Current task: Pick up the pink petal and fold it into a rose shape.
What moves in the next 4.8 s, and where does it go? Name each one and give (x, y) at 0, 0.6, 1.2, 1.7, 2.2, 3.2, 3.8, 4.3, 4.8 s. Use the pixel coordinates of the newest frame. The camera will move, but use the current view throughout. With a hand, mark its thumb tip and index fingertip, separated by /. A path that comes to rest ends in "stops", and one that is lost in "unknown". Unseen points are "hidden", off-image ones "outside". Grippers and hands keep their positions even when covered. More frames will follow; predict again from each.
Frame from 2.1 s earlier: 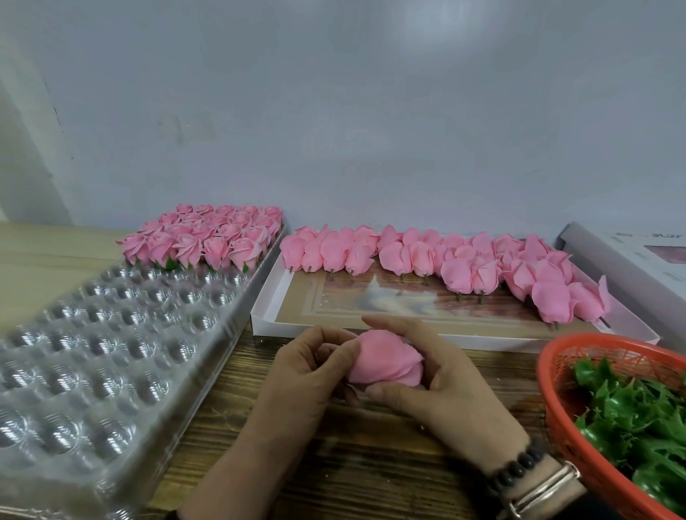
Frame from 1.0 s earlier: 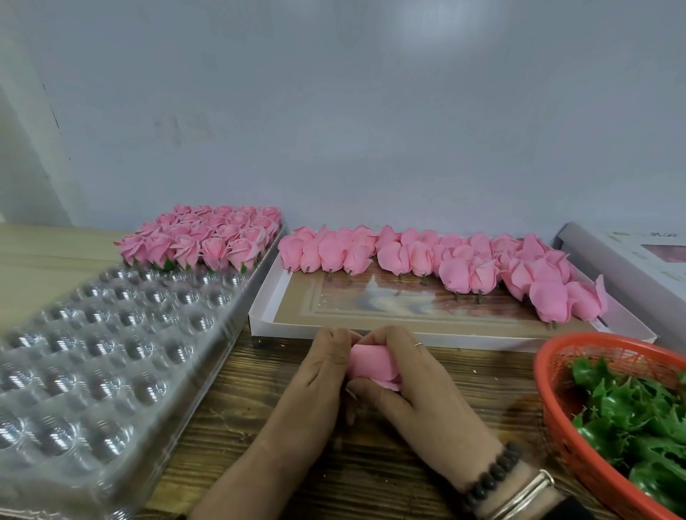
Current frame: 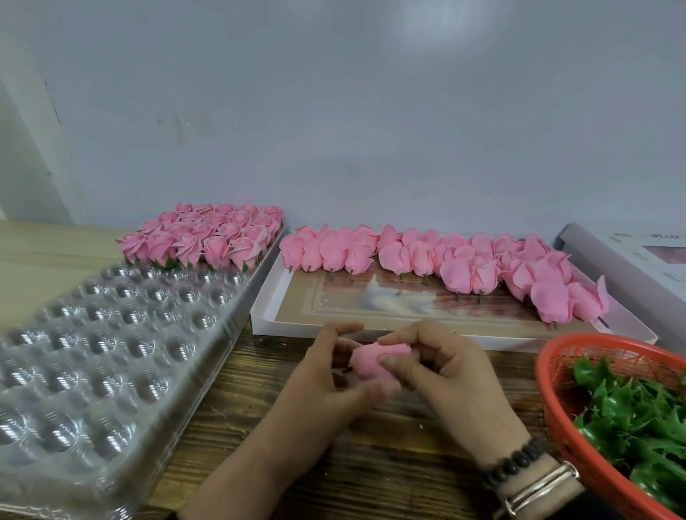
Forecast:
pink foam rose: (378, 361) (313, 346) (325, 359) (349, 374) (357, 390) hidden hidden hidden (387, 356)
left hand: (401, 379)/(377, 333) (368, 340)/(364, 338) (358, 337)/(376, 346) (374, 400)/(358, 312) (392, 432)/(356, 300) unknown
right hand: (374, 360)/(374, 352) (366, 360)/(379, 330) (319, 390)/(329, 386) (342, 398)/(320, 347) (339, 402)/(337, 387) unknown

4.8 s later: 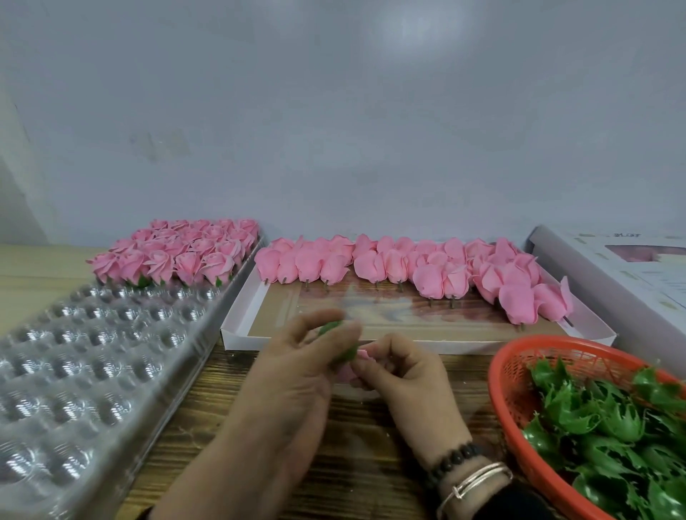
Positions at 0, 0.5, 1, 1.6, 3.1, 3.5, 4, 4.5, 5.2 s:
pink foam rose: (352, 367) (338, 354) (328, 345) (313, 363) (272, 358) (275, 364) (270, 365) (277, 362) (312, 381)
green plastic calyx: (337, 337) (268, 353) (267, 360) (291, 368) (299, 388) (311, 378) (303, 383) (311, 381) hidden
left hand: (357, 337)/(349, 314) (249, 323)/(282, 329) (245, 331)/(284, 334) (275, 339)/(319, 339) (332, 361)/(322, 352) (307, 338)/(335, 329) (300, 339)/(322, 349) (321, 341)/(337, 350) (327, 386)/(330, 389)
right hand: (344, 360)/(350, 365) (349, 355)/(349, 351) (332, 354)/(339, 343) (319, 371)/(316, 369) (331, 356)/(321, 333) (289, 398)/(306, 371) (281, 409)/(306, 364) (282, 403)/(298, 373) (282, 411)/(280, 355)

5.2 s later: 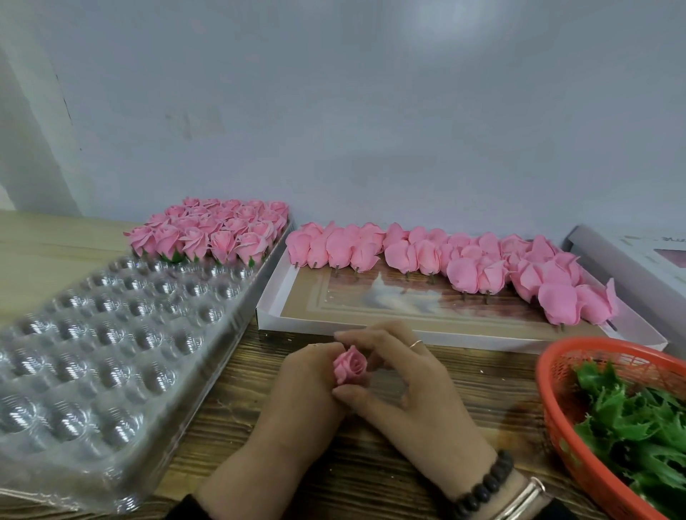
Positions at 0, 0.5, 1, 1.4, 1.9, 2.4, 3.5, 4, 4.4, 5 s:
pink foam rose: (350, 366) (359, 371) (358, 376) (355, 375) (356, 374) (364, 395) hidden (379, 367) (374, 372) (368, 379)
left hand: (365, 372)/(369, 375) (379, 384)/(378, 366) (383, 403)/(370, 362) (380, 408)/(389, 394) (392, 419)/(401, 395) (405, 387)/(427, 366) (384, 382)/(401, 363) (402, 372)/(415, 378) unknown
right hand: (329, 392)/(327, 337) (350, 379)/(340, 364) (359, 380)/(344, 368) (368, 396)/(330, 357) (366, 375)/(340, 343) (360, 345)/(323, 347) (339, 364)/(308, 360) (338, 368)/(329, 324) (337, 364)/(306, 360) (366, 350)/(334, 324)

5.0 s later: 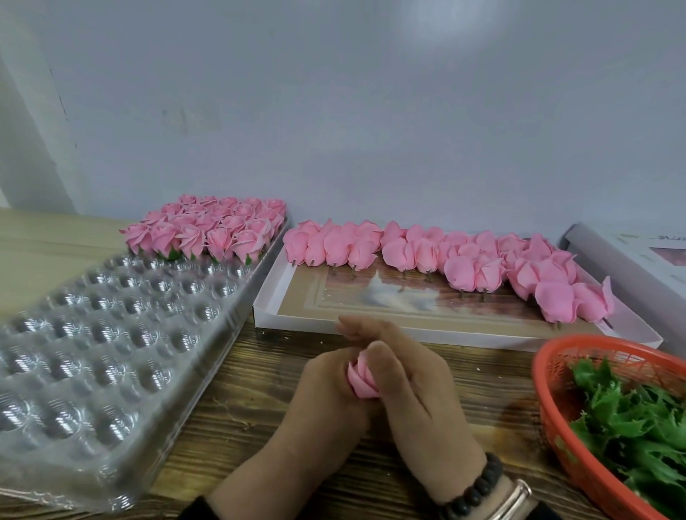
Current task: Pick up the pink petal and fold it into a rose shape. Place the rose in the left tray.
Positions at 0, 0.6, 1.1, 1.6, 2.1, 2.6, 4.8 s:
pink foam rose: (364, 376) (359, 366) (355, 357) (326, 347) (297, 336) (319, 348) (118, 241)
green plastic calyx: hidden hidden hidden hidden (331, 362) (354, 369) (122, 269)
left hand: (394, 378)/(407, 393) (391, 385)/(402, 403) (380, 359)/(382, 374) (394, 384)/(407, 382) (347, 330)/(360, 327) (359, 329)/(377, 320) (121, 258)/(110, 251)
right hand: (362, 347)/(331, 322) (338, 370)/(317, 341) (342, 365)/(336, 312) (340, 368)/(306, 353) (343, 369)/(358, 352) (336, 384)/(346, 362) (351, 380)/(352, 346)

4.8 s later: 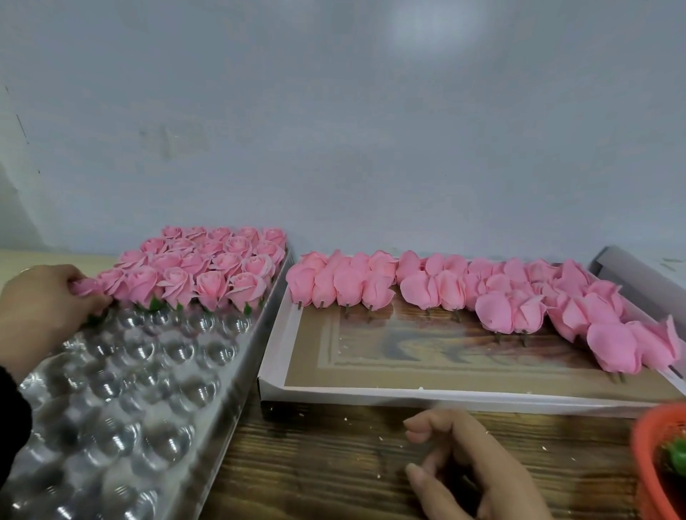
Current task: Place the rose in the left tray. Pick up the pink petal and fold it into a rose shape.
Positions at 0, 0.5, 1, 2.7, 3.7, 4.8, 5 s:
pink foam rose: (88, 287) (87, 303) (85, 295) hidden (69, 342) stops
green plastic calyx: (94, 317) hidden hidden hidden (82, 364) stops
pink foam rose: (494, 312) (494, 312) (494, 312) (482, 298) (430, 446) (399, 475) (352, 462)
left hand: (95, 301)/(80, 294) (95, 315)/(88, 318) (106, 301)/(71, 273) (484, 292)/(460, 280) (437, 456)/(413, 418) (472, 480)/(454, 511) (428, 444)/(407, 436)
right hand: (400, 494)/(399, 447) (402, 501)/(391, 433) (401, 486)/(393, 423) (458, 421)/(442, 406) (417, 451)/(399, 434) (469, 470)/(439, 425) (436, 467)/(432, 449)

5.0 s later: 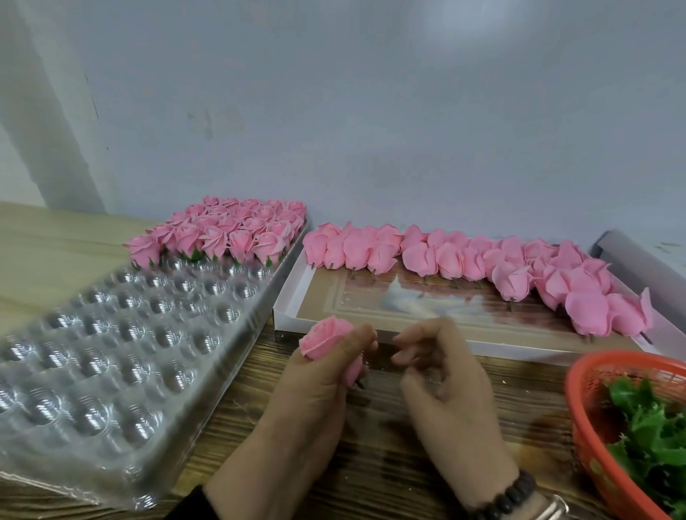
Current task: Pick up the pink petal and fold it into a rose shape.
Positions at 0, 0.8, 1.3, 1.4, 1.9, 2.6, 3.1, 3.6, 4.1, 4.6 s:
pink foam rose: (331, 345) (347, 361) (361, 362) (365, 368) (386, 360) (385, 372) (392, 363) hidden hidden hidden
left hand: (388, 339)/(376, 339) (379, 335)/(398, 355) (397, 377)/(382, 323) (401, 383)/(379, 299) (412, 398)/(382, 314) (381, 361)/(383, 356) (366, 332)/(364, 338) unknown
right hand: (401, 373)/(393, 348) (345, 384)/(346, 383) (357, 391)/(352, 340) (357, 397)/(346, 349) (388, 356)/(392, 354) (359, 400)/(353, 349) (392, 367)/(392, 353) unknown

